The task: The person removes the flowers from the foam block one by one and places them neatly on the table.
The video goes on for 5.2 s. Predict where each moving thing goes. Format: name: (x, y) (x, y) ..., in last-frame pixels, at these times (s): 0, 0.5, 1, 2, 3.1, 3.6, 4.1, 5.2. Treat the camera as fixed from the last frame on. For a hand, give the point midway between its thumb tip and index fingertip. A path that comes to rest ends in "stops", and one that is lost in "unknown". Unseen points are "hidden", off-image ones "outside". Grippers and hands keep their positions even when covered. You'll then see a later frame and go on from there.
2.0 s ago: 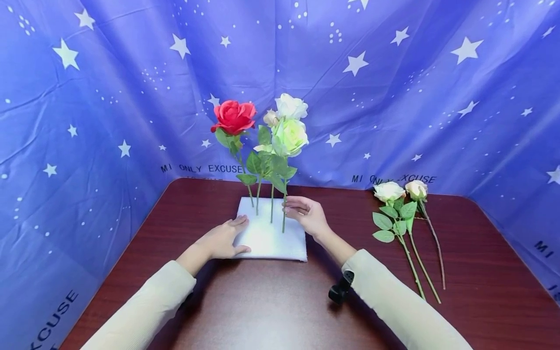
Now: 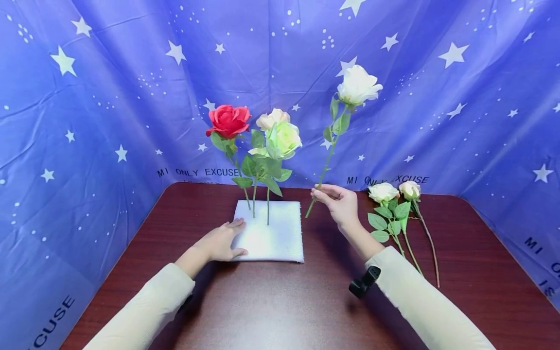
white rose: (335, 136) (355, 145) (366, 162) (373, 202) (366, 231) (365, 232) (361, 229) (361, 229)
right hand: (320, 190) (341, 199) (358, 214) (380, 245) (383, 264) (378, 256) (336, 229) (276, 199)

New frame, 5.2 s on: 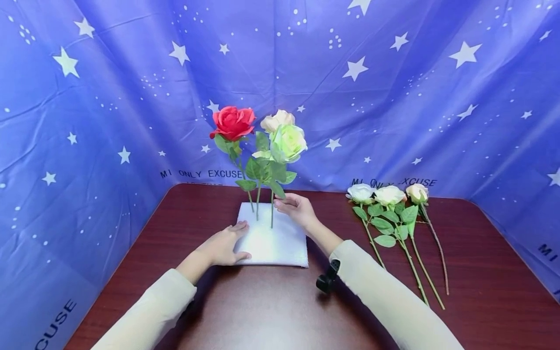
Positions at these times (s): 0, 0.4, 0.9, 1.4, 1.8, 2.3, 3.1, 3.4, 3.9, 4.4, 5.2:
pale peach rose with bud: (273, 170) (274, 171) (279, 170) (285, 168) (294, 167) (296, 166) (301, 168) (308, 158) (326, 163) (332, 173) (341, 197)
right hand: (280, 202) (275, 201) (276, 201) (278, 199) (282, 198) (282, 196) (286, 196) (292, 185) (312, 194) (326, 213) (343, 238)

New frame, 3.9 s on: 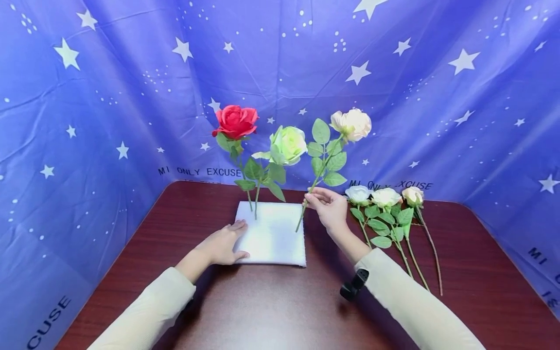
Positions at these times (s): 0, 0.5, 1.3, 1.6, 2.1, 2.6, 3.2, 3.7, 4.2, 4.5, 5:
pale peach rose with bud: (326, 163) (332, 174) (340, 197) (343, 206) (353, 222) (354, 236) (356, 238) (359, 236) (361, 236) (358, 238) (356, 236)
right hand: (312, 194) (325, 213) (341, 238) (346, 246) (361, 257) (365, 266) (369, 267) (372, 266) (375, 266) (374, 263) (337, 228)

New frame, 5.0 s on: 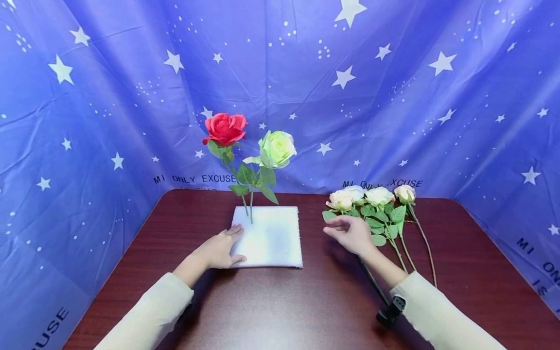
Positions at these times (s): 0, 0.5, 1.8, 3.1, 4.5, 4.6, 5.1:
light green rose: (257, 178) (257, 178) (261, 180) (273, 176) (285, 172) (284, 172) (313, 149)
right hand: (330, 228) (285, 211) (251, 207) (257, 205) (262, 201) (262, 201) (280, 182)

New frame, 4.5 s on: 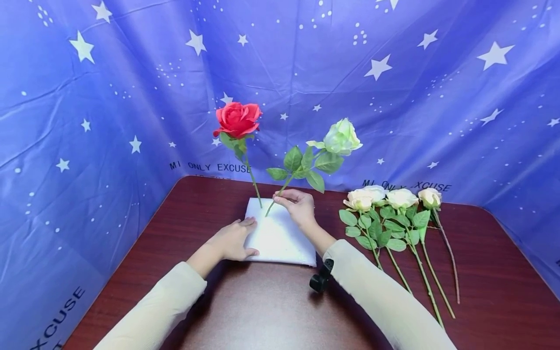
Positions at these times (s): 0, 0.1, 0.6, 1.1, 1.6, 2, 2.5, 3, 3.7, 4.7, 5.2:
light green rose: (304, 167) (303, 167) (339, 146) (369, 163) (392, 181) (363, 198) (354, 230) (357, 245) (359, 253) (352, 242) (352, 242)
right hand: (278, 196) (279, 196) (300, 178) (334, 201) (360, 225) (359, 244) (364, 270) (368, 280) (372, 281) (317, 222) (280, 203)

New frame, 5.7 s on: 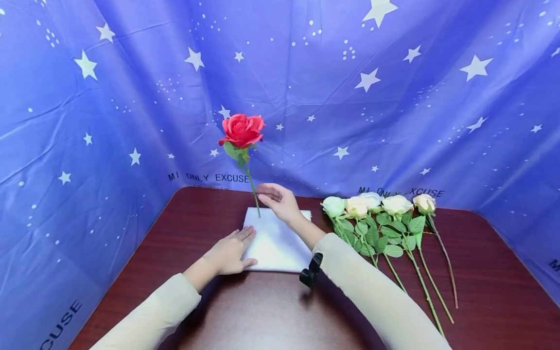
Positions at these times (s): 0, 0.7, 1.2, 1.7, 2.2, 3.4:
red rose: (248, 164) (247, 169) (264, 164) (278, 131) (311, 138) (346, 243)
right hand: (262, 192) (254, 193) (263, 190) (271, 168) (306, 178) (356, 263)

